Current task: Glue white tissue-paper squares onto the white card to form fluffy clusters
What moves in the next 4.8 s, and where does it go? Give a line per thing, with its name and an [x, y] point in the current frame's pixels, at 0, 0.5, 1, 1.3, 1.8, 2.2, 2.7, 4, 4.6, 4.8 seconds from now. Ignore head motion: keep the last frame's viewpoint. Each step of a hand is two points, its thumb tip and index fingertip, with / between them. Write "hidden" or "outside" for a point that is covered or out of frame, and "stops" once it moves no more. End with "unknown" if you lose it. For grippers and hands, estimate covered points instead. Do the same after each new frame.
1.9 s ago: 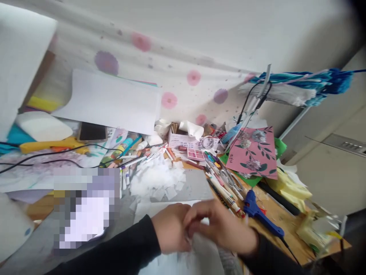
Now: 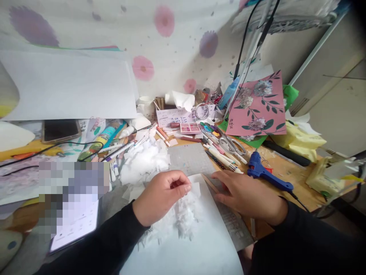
wooden craft stick: [213, 186] [237, 208] [245, 193] [222, 202] [208, 191] [221, 181] [216, 187] [183, 149] [190, 143] [203, 152]
white tissue-paper square: [193, 183] [195, 205] [194, 216] [195, 215] [192, 216] [196, 212] [192, 214] hidden hidden hidden
white tissue-paper square: hidden hidden hidden hidden hidden hidden hidden [175, 151] [178, 152] [188, 161]
left hand: [190, 186]/[188, 191] [196, 202]/[193, 204] [192, 206]/[194, 212] [192, 207]/[194, 214] [195, 226]/[193, 214] [187, 209]/[190, 215] [191, 224]/[188, 211] [188, 213]/[186, 214] [186, 192]/[184, 191] [184, 175]/[177, 159]
right hand: [218, 193]/[210, 181] [234, 193]/[224, 196] [232, 200]/[235, 212] [213, 208]/[215, 220] [200, 198]/[201, 208] [212, 180]/[214, 192] [209, 189]/[211, 201] [181, 156]/[181, 154] [181, 152]/[185, 155] [192, 165]/[197, 168]

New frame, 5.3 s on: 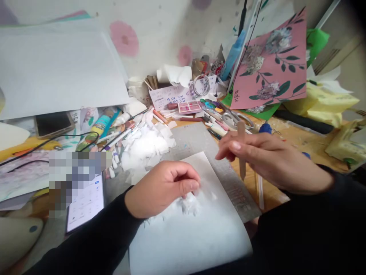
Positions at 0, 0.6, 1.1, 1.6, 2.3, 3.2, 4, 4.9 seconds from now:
wooden craft stick: [242, 149] [263, 206] [238, 213] [218, 179] [233, 177] [230, 177] [217, 139] [224, 187]
white tissue-paper square: [203, 192] [199, 201] [195, 200] [198, 198] [197, 202] [196, 202] hidden hidden
left hand: [198, 184]/[197, 189] [197, 193]/[202, 198] [193, 191]/[200, 197] [197, 194]/[195, 196] [192, 191]/[193, 198] [191, 190]/[194, 197] [189, 192]/[192, 198] [189, 192]/[193, 194]
right hand: [225, 147]/[218, 161] [240, 209]/[235, 210] [221, 209]/[217, 216] [206, 186]/[212, 199] [223, 174]/[228, 191] [222, 170]/[222, 180] [211, 133]/[207, 146] [215, 203]/[222, 205]

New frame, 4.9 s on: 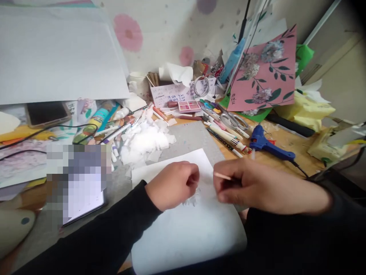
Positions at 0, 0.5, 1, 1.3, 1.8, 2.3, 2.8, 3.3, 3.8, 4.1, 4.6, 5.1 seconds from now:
wooden craft stick: [224, 177] [223, 189] [246, 189] [251, 183] [235, 183] [224, 172] [228, 172] [239, 166] [227, 168] [230, 166] [188, 132] [163, 139]
white tissue-paper square: [212, 199] [208, 198] [202, 193] [200, 193] [198, 187] [197, 187] [196, 187] [200, 189] [197, 187] [197, 191] hidden hidden
left hand: [190, 185]/[194, 186] [197, 189]/[200, 191] [193, 194]/[191, 199] [193, 188]/[190, 194] [194, 190]/[193, 189] [197, 192]/[194, 188] [195, 193]/[194, 189] [194, 187]/[193, 190] [198, 194]/[193, 188] [193, 184]/[192, 188] [190, 186]/[193, 189] [193, 188]/[195, 190]
right hand: [216, 192]/[223, 193] [219, 205]/[225, 208] [229, 172]/[233, 194] [238, 185]/[231, 191] [223, 185]/[218, 192] [215, 169]/[221, 187] [219, 170]/[223, 191] [227, 163]/[228, 182] [221, 161]/[219, 174] [225, 156]/[224, 169] [186, 140]/[185, 142] [163, 145]/[167, 143]

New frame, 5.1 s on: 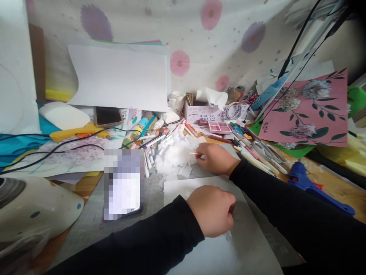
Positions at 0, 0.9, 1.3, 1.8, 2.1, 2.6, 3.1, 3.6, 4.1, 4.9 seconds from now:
wooden craft stick: [196, 154] [211, 142] [266, 228] [255, 217] [313, 229] outside outside outside outside [294, 270]
white tissue-paper square: hidden [200, 150] [249, 229] [239, 217] [231, 218] [236, 218] [233, 222] [237, 220] [241, 223] [233, 215]
left hand: [227, 215]/[228, 218] [222, 213]/[227, 217] [227, 211]/[229, 216] [232, 223]/[227, 214] [229, 219]/[227, 214] [227, 210]/[226, 215] [237, 222]/[243, 224] [232, 215]/[230, 220] [225, 213]/[228, 220] [225, 205]/[230, 212]
right hand: [195, 161]/[198, 159] [203, 151]/[206, 156] [262, 230]/[265, 241] [259, 214]/[255, 222] [303, 216]/[287, 226] [279, 265]/[266, 251] [276, 261]/[264, 249] [286, 264]/[271, 258] [285, 265]/[271, 252] [277, 257]/[265, 256]

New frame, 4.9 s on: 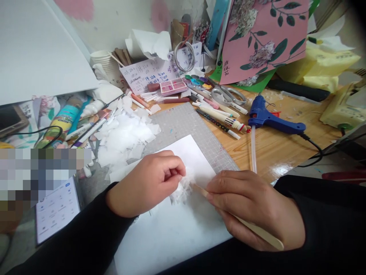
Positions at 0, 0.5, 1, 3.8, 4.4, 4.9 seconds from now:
wooden craft stick: [237, 216] [235, 214] [240, 195] [230, 189] [219, 165] [162, 142]
left hand: [176, 176]/[181, 181] [169, 174]/[175, 175] [169, 179]/[174, 177] [154, 265]/[160, 233] [196, 249]/[196, 207] [217, 241]/[223, 221]
right hand: [222, 210]/[211, 214] [223, 210]/[206, 211] [228, 195]/[214, 198] [236, 201]/[213, 201] [206, 173]/[197, 173] [144, 150]/[144, 143]

